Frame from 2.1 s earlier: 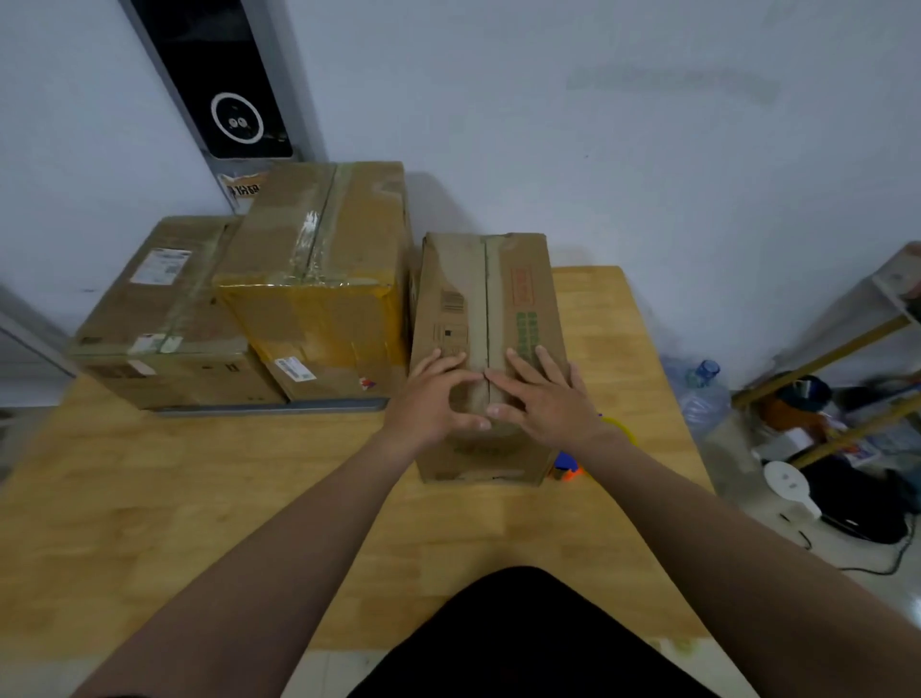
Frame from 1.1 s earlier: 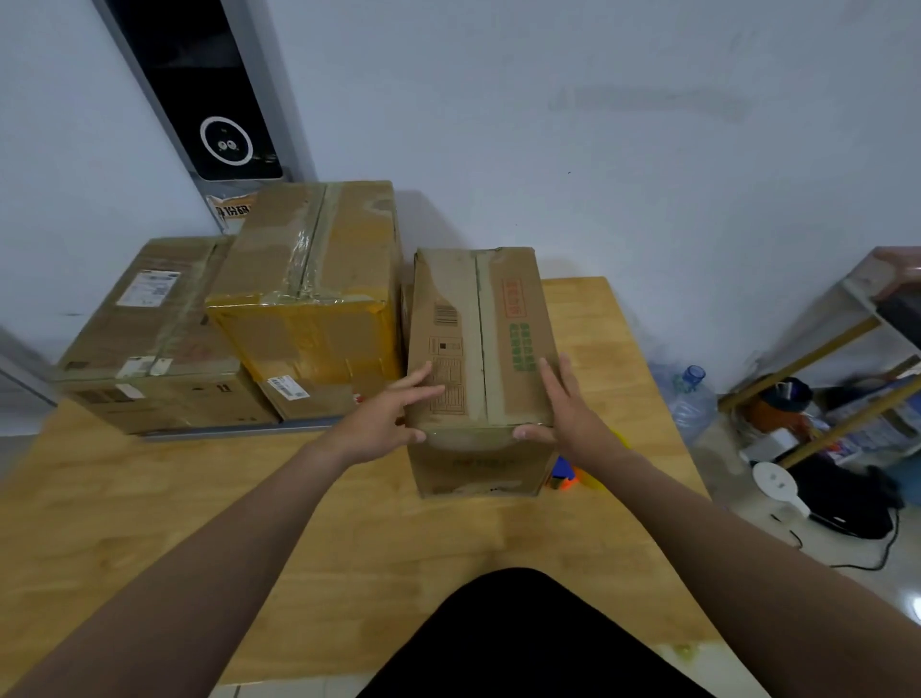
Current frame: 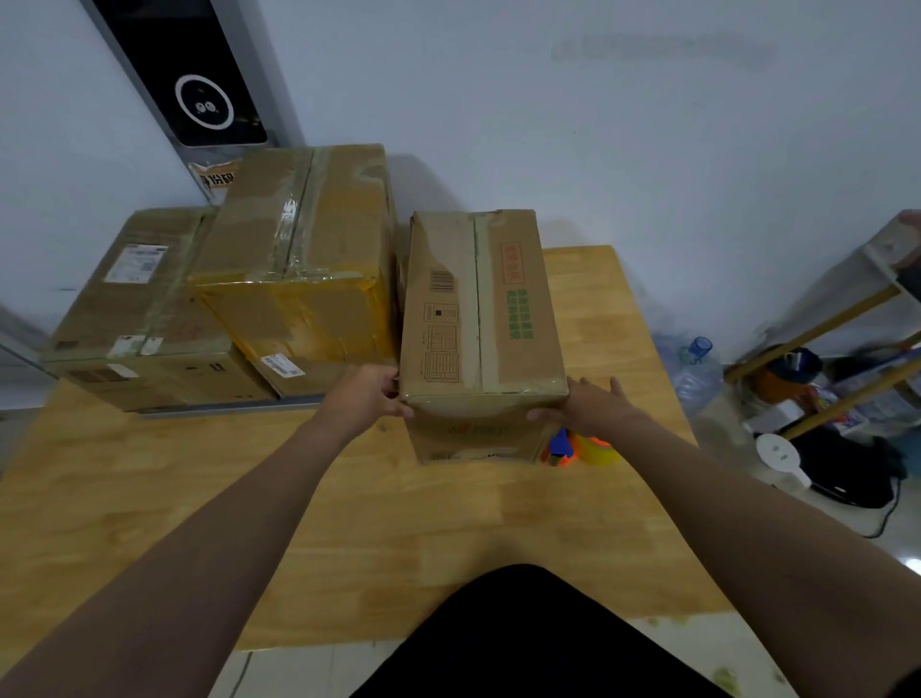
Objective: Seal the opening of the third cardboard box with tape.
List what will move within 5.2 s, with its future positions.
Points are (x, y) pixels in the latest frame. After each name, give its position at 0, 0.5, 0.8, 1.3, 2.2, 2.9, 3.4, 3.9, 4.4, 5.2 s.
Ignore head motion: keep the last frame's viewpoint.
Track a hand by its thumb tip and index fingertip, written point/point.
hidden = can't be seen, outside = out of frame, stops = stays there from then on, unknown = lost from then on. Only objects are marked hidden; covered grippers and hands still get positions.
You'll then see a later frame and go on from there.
cardboard box with red and green print: (481, 328) (481, 328) (481, 328) (481, 328) (471, 315) (493, 392) (500, 492) (402, 531) (332, 571) (372, 521)
left hand: (414, 421)/(412, 388) (471, 382)/(458, 350) (463, 376)/(468, 357) (467, 341)/(462, 307) (473, 214)/(450, 191) (469, 287)/(461, 275) (441, 394)/(431, 366) (260, 545)/(247, 516) (185, 671)/(194, 695) (236, 578)/(281, 520)
right hand: (525, 414)/(550, 386) (502, 389)/(500, 356) (490, 372)/(483, 357) (501, 332)/(503, 301) (500, 226)/(517, 193) (515, 356)/(521, 303) (519, 481)/(523, 413) (394, 669)/(408, 571) (231, 697)/(284, 619) (346, 679)/(355, 584)

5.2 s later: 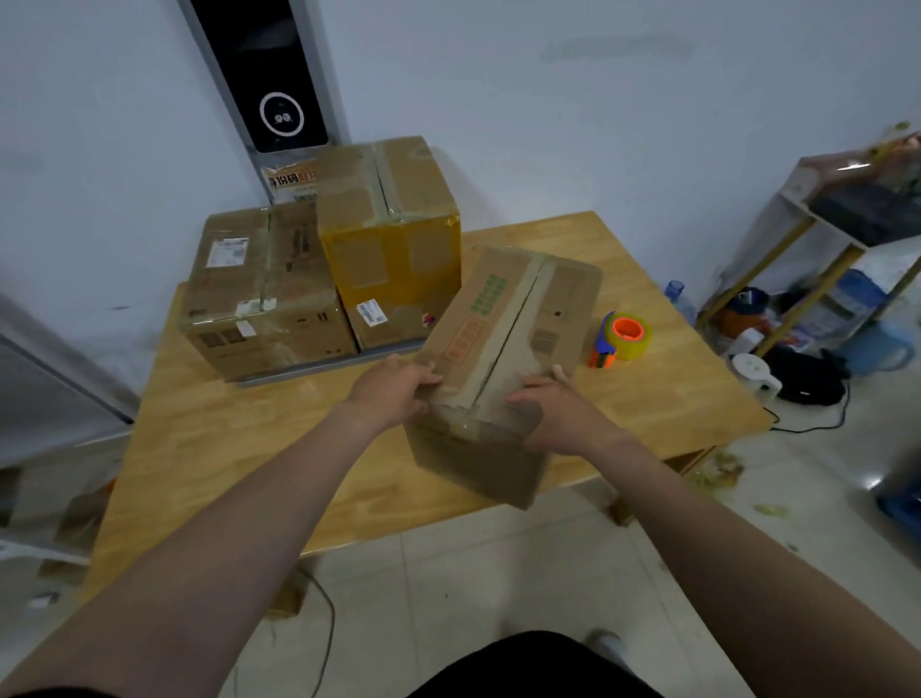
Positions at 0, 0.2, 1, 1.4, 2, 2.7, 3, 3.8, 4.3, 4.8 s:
cardboard box with red and green print: (504, 367) (525, 342) (521, 239) (514, 224) stops
blue and orange tape dispenser with tape roll: (622, 335) (622, 335) (622, 335) (622, 335) (621, 339) (598, 205) (604, 90) outside outside (622, 10)
left hand: (425, 408)/(443, 371) (478, 388)/(478, 352) (528, 264)/(515, 252) (554, 256)/(543, 218) (545, 252)/(534, 214) (533, 189)/(542, 202) (549, 55)/(555, 85) outside outside (540, 34)/(544, 43)
right hand: (522, 451)/(507, 403) (578, 395)/(550, 370) (591, 260)/(571, 244) (631, 295)/(614, 287) (626, 312)/(611, 316) (616, 200)/(610, 179) (627, 91)/(625, 57) outside outside (640, 34)/outside

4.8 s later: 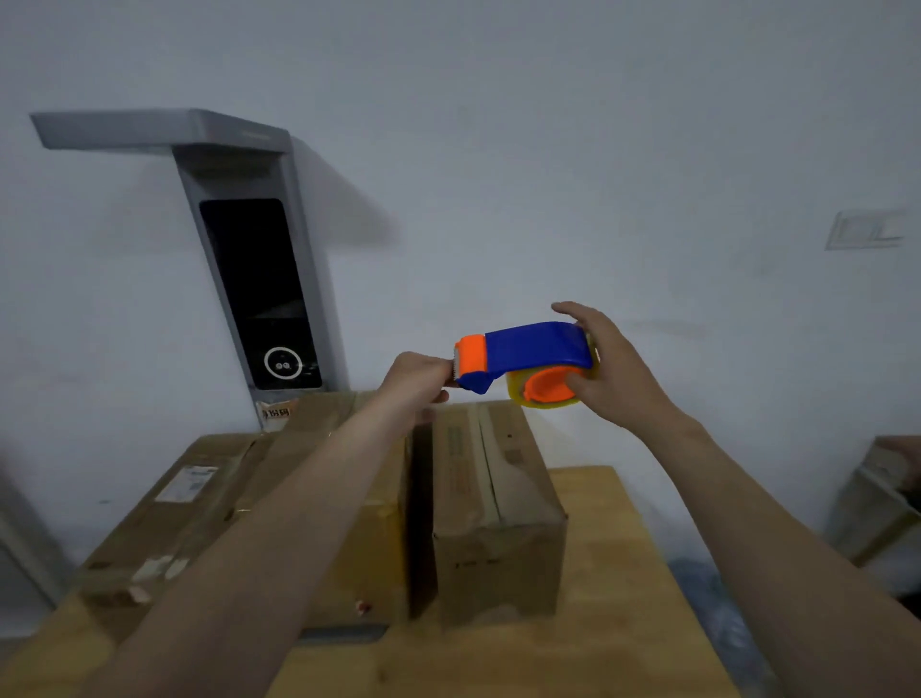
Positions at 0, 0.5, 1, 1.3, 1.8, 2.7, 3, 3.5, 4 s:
blue and orange tape dispenser with tape roll: (540, 361) (586, 487) (559, 506) (545, 502) stops
left hand: (457, 369)/(460, 379) (427, 487)/(436, 511) (419, 521)/(430, 536) (415, 526)/(422, 531) (425, 524)/(431, 520) (445, 501)/(446, 512) (487, 508)/(440, 503) (446, 508)/(445, 506) (489, 513)/(443, 483)
right hand: (570, 378)/(557, 313) (627, 496)/(594, 442) (588, 516)/(566, 471) (572, 511)/(553, 466) (563, 507)/(544, 466) (564, 504)/(549, 463) (562, 507)/(548, 465) stops

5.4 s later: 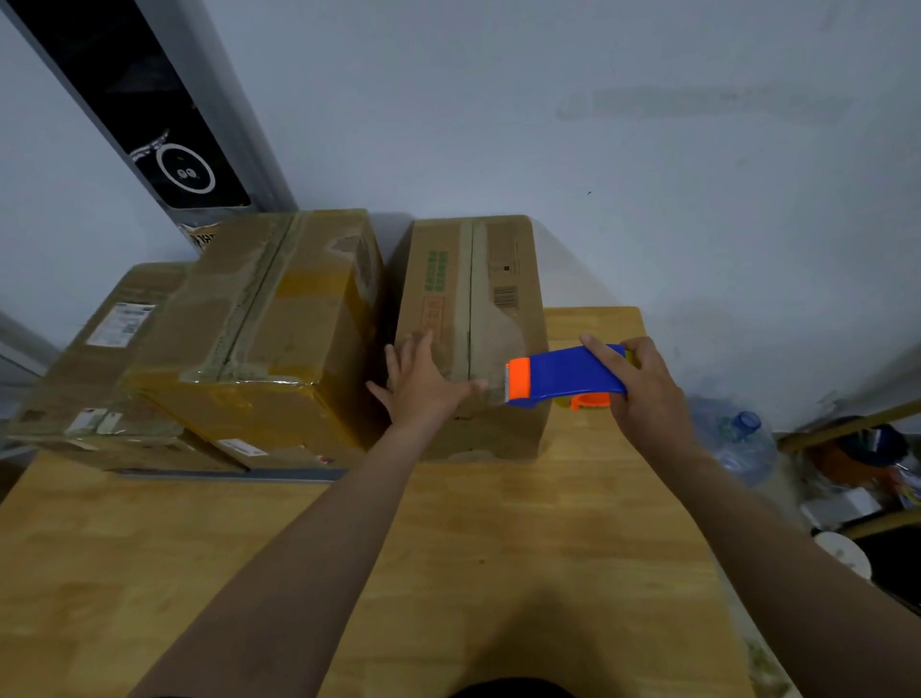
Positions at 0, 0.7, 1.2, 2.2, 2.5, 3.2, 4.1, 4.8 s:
blue and orange tape dispenser with tape roll: (571, 374) (567, 375) (567, 376) (622, 379) (606, 376) (612, 381) (612, 390) (597, 512)
left hand: (483, 379)/(428, 327) (414, 375)/(415, 341) (496, 369)/(473, 333) (501, 376)/(478, 338) (498, 373)/(478, 340) (550, 369)/(515, 330) (564, 378)/(523, 329) (563, 389)/(518, 332)
right hand: (612, 386)/(589, 334) (606, 388)/(593, 336) (605, 392)/(590, 339) (649, 389)/(647, 338) (634, 393)/(630, 337) (644, 393)/(636, 341) (652, 386)/(628, 342) (628, 494)/(595, 465)

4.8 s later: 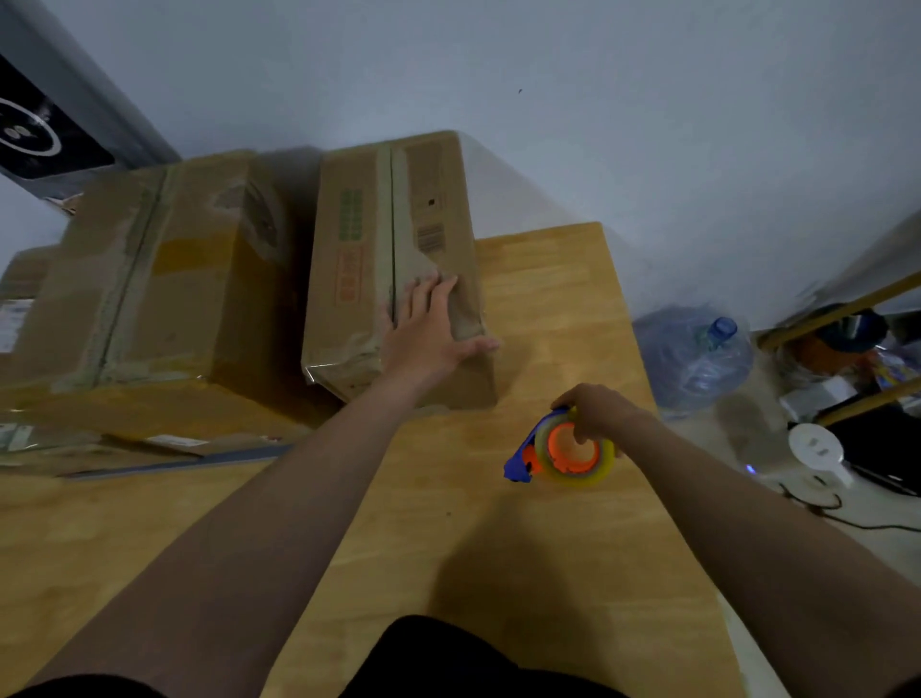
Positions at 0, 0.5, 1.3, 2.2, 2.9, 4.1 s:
cardboard box with red and green print: (394, 268) (394, 268) (394, 268) (396, 275) (391, 292) (341, 459)
blue and orange tape dispenser with tape roll: (566, 448) (544, 461) stops
left hand: (499, 338)/(448, 276) (497, 341)/(450, 275) (372, 382)/(367, 338) (346, 329)/(296, 308) (300, 381)/(305, 368) (317, 610)/(307, 513)
right hand: (586, 434)/(553, 407) (570, 420)/(553, 388) (370, 375)/(386, 335) (420, 323)/(469, 274) (447, 352)/(479, 334) (288, 636)/(336, 525)

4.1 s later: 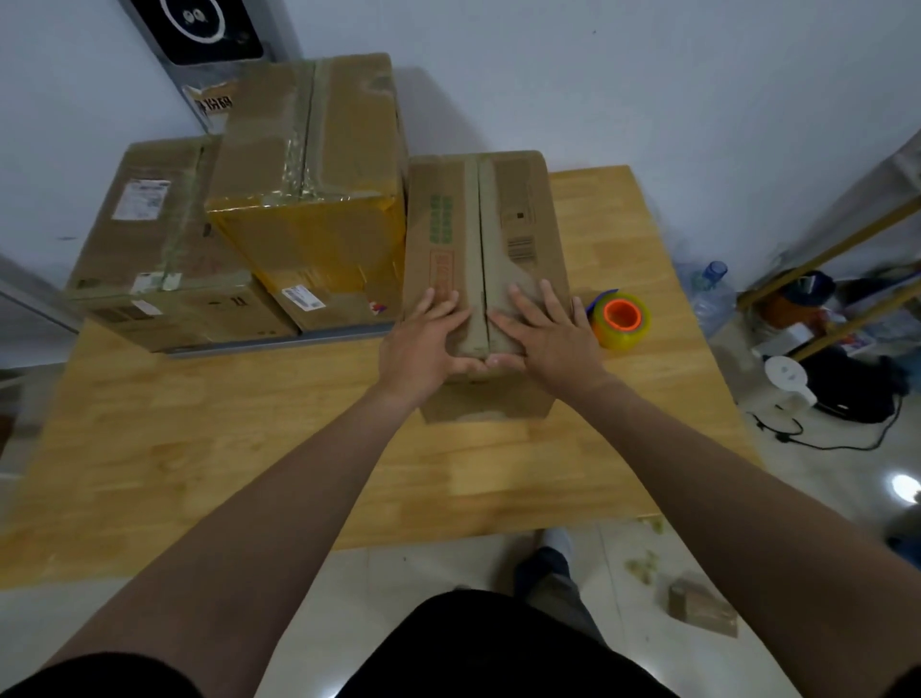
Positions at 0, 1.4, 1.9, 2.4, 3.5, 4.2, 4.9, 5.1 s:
cardboard box with red and green print: (484, 276) (486, 279) (486, 282) (486, 283) (484, 267) (485, 265) (490, 263) (500, 258)
left hand: (488, 364)/(469, 304) (447, 334)/(442, 296) (434, 326)/(409, 297) (425, 324)/(412, 333) (451, 323)/(405, 344) (429, 318)/(399, 296) (449, 340)/(422, 285) (431, 328)/(428, 297)
right hand: (488, 357)/(492, 313) (478, 364)/(456, 337) (563, 355)/(547, 331) (581, 338)/(574, 366) (534, 306)/(597, 306) (558, 309)/(592, 294) (518, 333)/(548, 273) (545, 334)/(583, 280)

